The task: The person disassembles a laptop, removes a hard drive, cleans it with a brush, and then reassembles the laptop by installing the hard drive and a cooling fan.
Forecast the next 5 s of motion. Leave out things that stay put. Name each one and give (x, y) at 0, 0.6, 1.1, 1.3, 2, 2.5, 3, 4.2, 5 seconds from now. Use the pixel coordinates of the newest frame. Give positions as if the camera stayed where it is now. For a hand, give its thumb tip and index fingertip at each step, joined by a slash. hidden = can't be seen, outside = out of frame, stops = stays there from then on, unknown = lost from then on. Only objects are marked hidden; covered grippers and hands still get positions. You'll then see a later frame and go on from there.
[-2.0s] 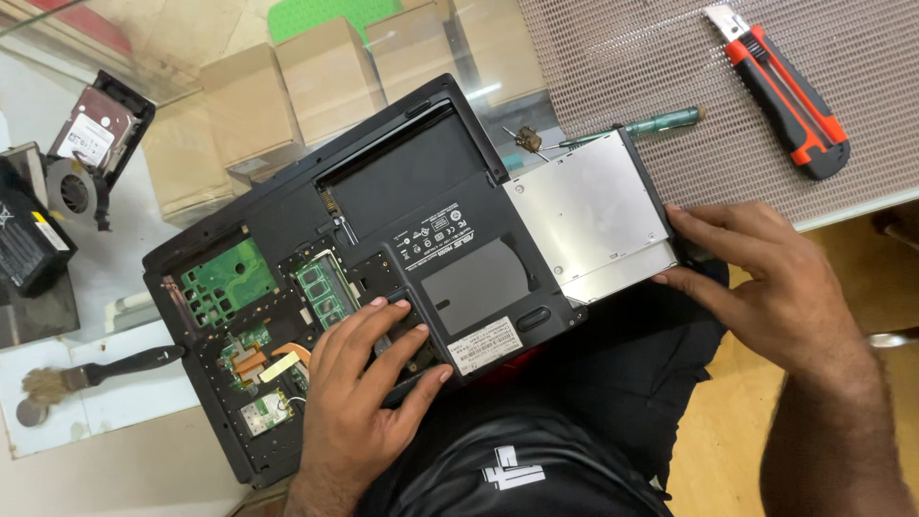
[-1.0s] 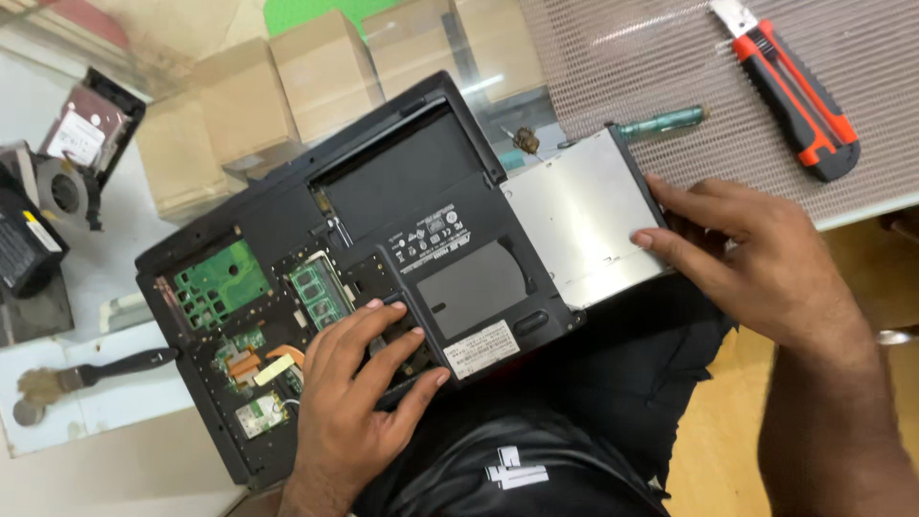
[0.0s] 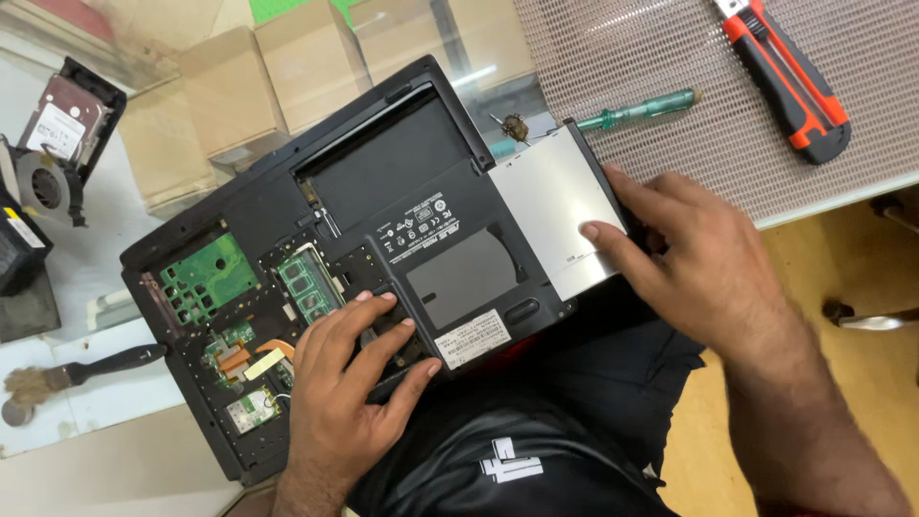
black ASUS laptop: (342, 267) (341, 270) (338, 274) (335, 274) (333, 271) (347, 268) (359, 264) (374, 251) (363, 242)
silver optical drive: (560, 210) (568, 212) (568, 212) (562, 213) (534, 226) hidden hidden hidden hidden
black screwdriver with blue cap: hidden (656, 231) (630, 167) stops
left hand: (437, 370)/(412, 337) (435, 370)/(414, 336) (437, 372)/(412, 337) (438, 372)/(413, 337) (439, 371)/(416, 334) (441, 372)/(417, 337) (463, 422)/(420, 321) (456, 383)/(428, 313) (460, 390)/(440, 315)
right hand: (594, 250)/(613, 176) (663, 264)/(656, 219) (665, 223)/(673, 194) (606, 260)/(623, 204) (550, 308)/(559, 245) (524, 339)/(544, 256) (513, 373)/(550, 246) (520, 355)/(567, 257) (520, 361)/(546, 254)

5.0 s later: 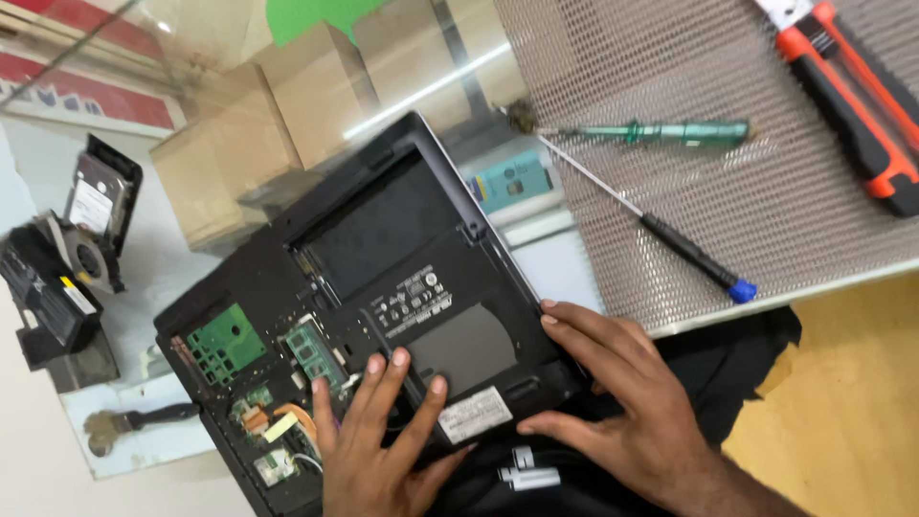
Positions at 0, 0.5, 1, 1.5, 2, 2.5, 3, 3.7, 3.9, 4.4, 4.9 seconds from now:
black ASUS laptop: (359, 323) (341, 343) (328, 363) (304, 389) (304, 389) (300, 384) (295, 384) (299, 390) (293, 396) (309, 372) (371, 343)
left hand: (471, 458)/(442, 391) (479, 454)/(449, 394) (478, 454)/(451, 390) outside outside outside/(227, 476) outside/(236, 469) outside/(233, 476) outside/(234, 478) outside/(224, 478) (103, 367)/(20, 334)
right hand: (525, 445)/(548, 334) (525, 418)/(544, 287) (499, 472)/(491, 365) (546, 498)/(539, 485) (596, 394)/(603, 339) (531, 437)/(543, 345) (497, 450)/(518, 357) (502, 452)/(521, 359) (496, 457)/(507, 378) (534, 436)/(555, 346) (531, 438)/(547, 350)

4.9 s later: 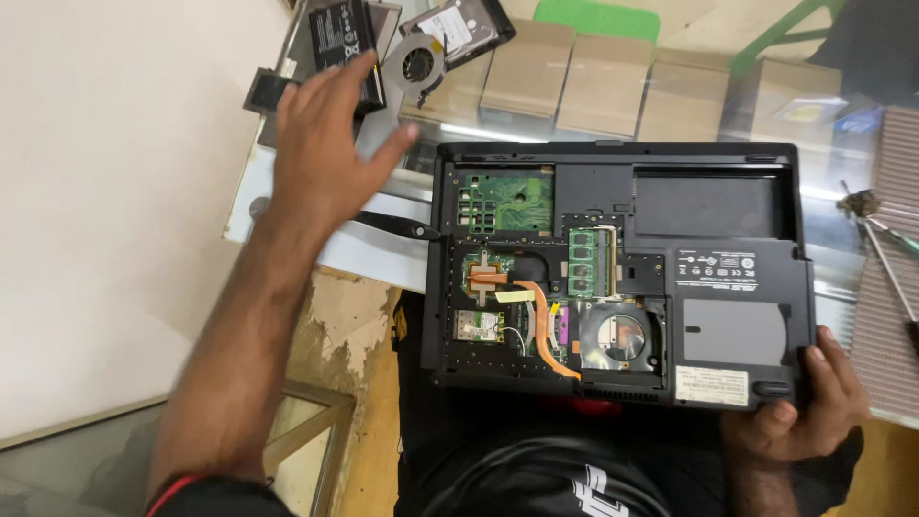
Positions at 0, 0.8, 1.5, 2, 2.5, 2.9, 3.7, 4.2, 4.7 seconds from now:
black ASUS laptop: (620, 273) (630, 277) (629, 268) (628, 260) (627, 261) (627, 256) (620, 245) (664, 242) (670, 253)
silver cooling fan: (416, 65) (493, 98) (560, 244) (556, 262) (541, 276) (513, 288) (568, 334) (613, 339) (631, 339)
left hand: (419, 140)/(373, 66) (507, 153)/(471, 33) (556, 293)/(550, 197) (554, 306)/(552, 219) (539, 308)/(563, 231) (518, 336)/(540, 227) (579, 375)/(593, 291) (650, 378)/(612, 303) (679, 370)/(615, 306)

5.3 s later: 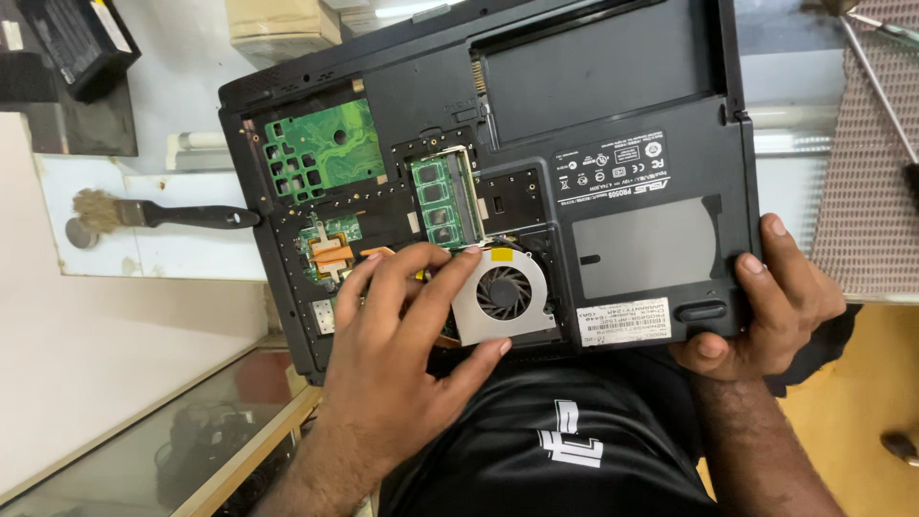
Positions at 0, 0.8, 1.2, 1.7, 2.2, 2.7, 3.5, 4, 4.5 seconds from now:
black ASUS laptop: (495, 184) (481, 187) (469, 192) stops
green tester screwdriver: (893, 30) (893, 30) (893, 30) (893, 30) (893, 30) (893, 30) outside outside (663, 268)
left hand: (504, 349)/(473, 264) (534, 390)/(498, 314) (516, 396)/(493, 313) (498, 270)/(511, 236) (496, 261)/(505, 248) (492, 252)/(502, 249) (496, 255)/(501, 252) (492, 260)/(496, 250) (496, 250)/(499, 249)
right hand: (721, 353)/(747, 267) (721, 352)/(753, 269) (720, 350)/(754, 270) (802, 356)/(843, 303) outside outside outside outside (737, 312)/(717, 275)

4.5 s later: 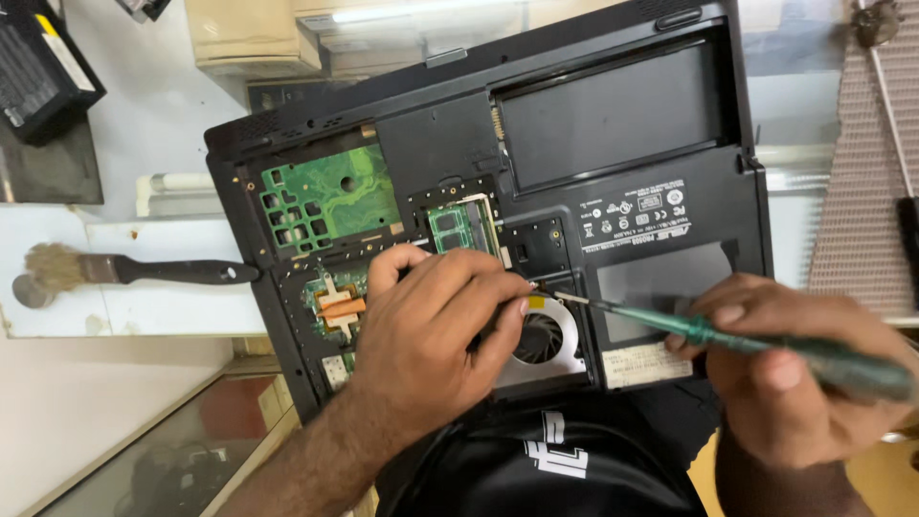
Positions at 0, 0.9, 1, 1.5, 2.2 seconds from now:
silver cooling fan: (537, 339) (539, 325) (538, 326) (538, 322) (543, 321)
green tester screwdriver: (711, 335) (632, 373) (613, 386) (600, 416) (634, 412)
right hand: (775, 369)/(745, 325) (676, 431)/(670, 421) (687, 456)/(652, 424) (682, 492)/(658, 457) (727, 441)/(691, 421)

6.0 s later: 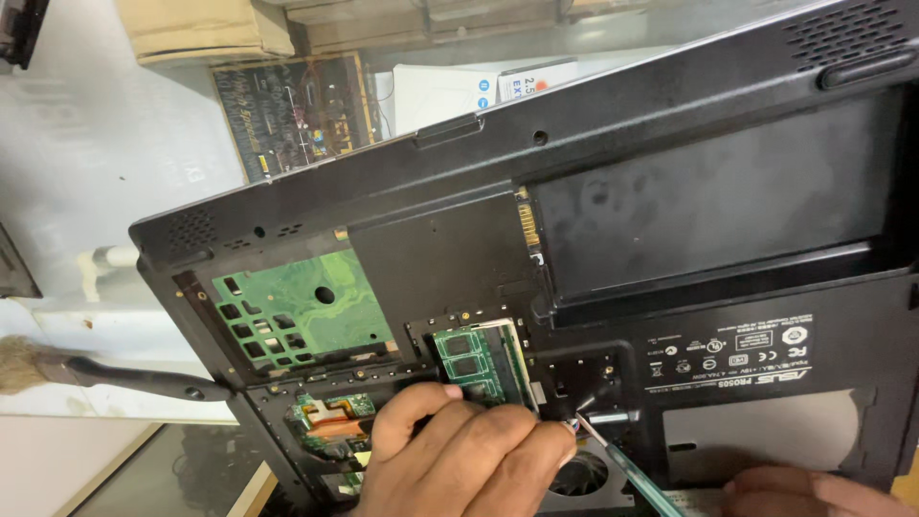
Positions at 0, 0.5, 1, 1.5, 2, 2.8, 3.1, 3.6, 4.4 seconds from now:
silver cooling fan: (582, 475) (591, 476) (589, 484) (584, 495) (583, 502) outside (573, 512) outside outside
green tester screwdriver: hidden hidden (680, 499) (710, 497) (724, 516) (749, 492) (783, 512) (771, 461) (750, 477)
left hand: (535, 424)/(558, 462) (582, 436)/(554, 460) (602, 441)/(561, 457) (581, 470)/(562, 452) (571, 470)/(560, 469) (566, 492)/(565, 459) (498, 456)/(545, 438) (553, 456)/(552, 463) (541, 431)/(521, 483)

